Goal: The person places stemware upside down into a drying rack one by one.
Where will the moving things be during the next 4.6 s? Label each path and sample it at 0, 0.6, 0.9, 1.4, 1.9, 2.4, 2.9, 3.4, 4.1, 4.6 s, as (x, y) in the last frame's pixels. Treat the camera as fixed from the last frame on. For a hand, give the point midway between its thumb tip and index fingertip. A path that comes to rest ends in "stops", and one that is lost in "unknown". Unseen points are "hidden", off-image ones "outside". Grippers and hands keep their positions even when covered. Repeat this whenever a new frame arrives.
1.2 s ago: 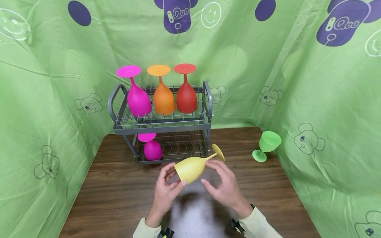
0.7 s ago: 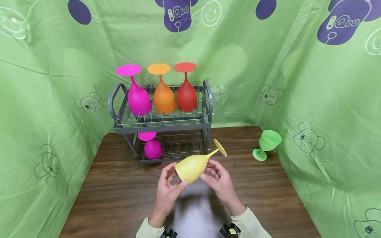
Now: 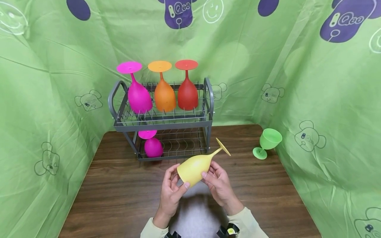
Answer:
yellow plastic wine glass: (199, 166) (196, 164) (191, 161) (184, 157) (178, 155) (174, 150) (173, 141) stops
left hand: (183, 176) (181, 174) (175, 172) (154, 163) (133, 153) (124, 143) (124, 139) stops
right hand: (201, 168) (198, 166) (193, 163) (186, 159) (178, 156) (174, 151) (173, 141) stops

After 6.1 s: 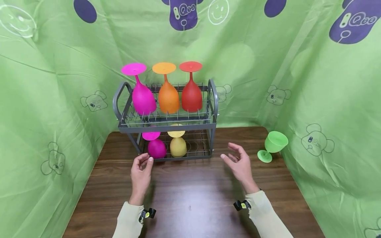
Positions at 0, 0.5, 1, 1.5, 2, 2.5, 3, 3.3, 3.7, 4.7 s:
green plastic wine glass: (274, 144) (274, 144) (274, 144) (274, 144) (273, 143) (272, 142) (269, 143) (265, 144) (255, 146) (230, 158)
left hand: (147, 157) (154, 165) (157, 174) (163, 176) (166, 179) (166, 180) (165, 179) (164, 178) (164, 178) (184, 177)
right hand: (226, 150) (251, 154) (267, 153) (280, 150) (278, 145) (276, 142) (274, 143) (269, 145) (259, 146) (232, 160)

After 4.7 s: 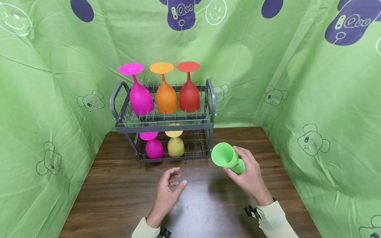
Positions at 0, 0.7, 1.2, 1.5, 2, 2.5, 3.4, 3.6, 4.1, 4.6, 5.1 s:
green plastic wine glass: (227, 158) (208, 170) (203, 175) (203, 175) (200, 174) (200, 171) (203, 173) (203, 173) (200, 169) (199, 160) (197, 152)
left hand: (182, 176) (188, 176) (191, 179) (191, 179) (189, 179) (185, 178) (187, 183) (186, 182) (180, 178) (157, 166) (136, 155)
right hand: (229, 160) (205, 175) (198, 182) (197, 183) (198, 183) (209, 175) (205, 175) (205, 175) (202, 171) (201, 161) (197, 155)

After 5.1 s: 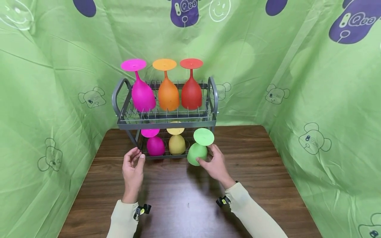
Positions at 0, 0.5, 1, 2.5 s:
green plastic wine glass: (199, 150) (196, 144) (197, 141) (197, 140)
left hand: (138, 152) (125, 141) (127, 136) (127, 136)
right hand: (199, 153) (196, 146) (197, 141) (197, 142)

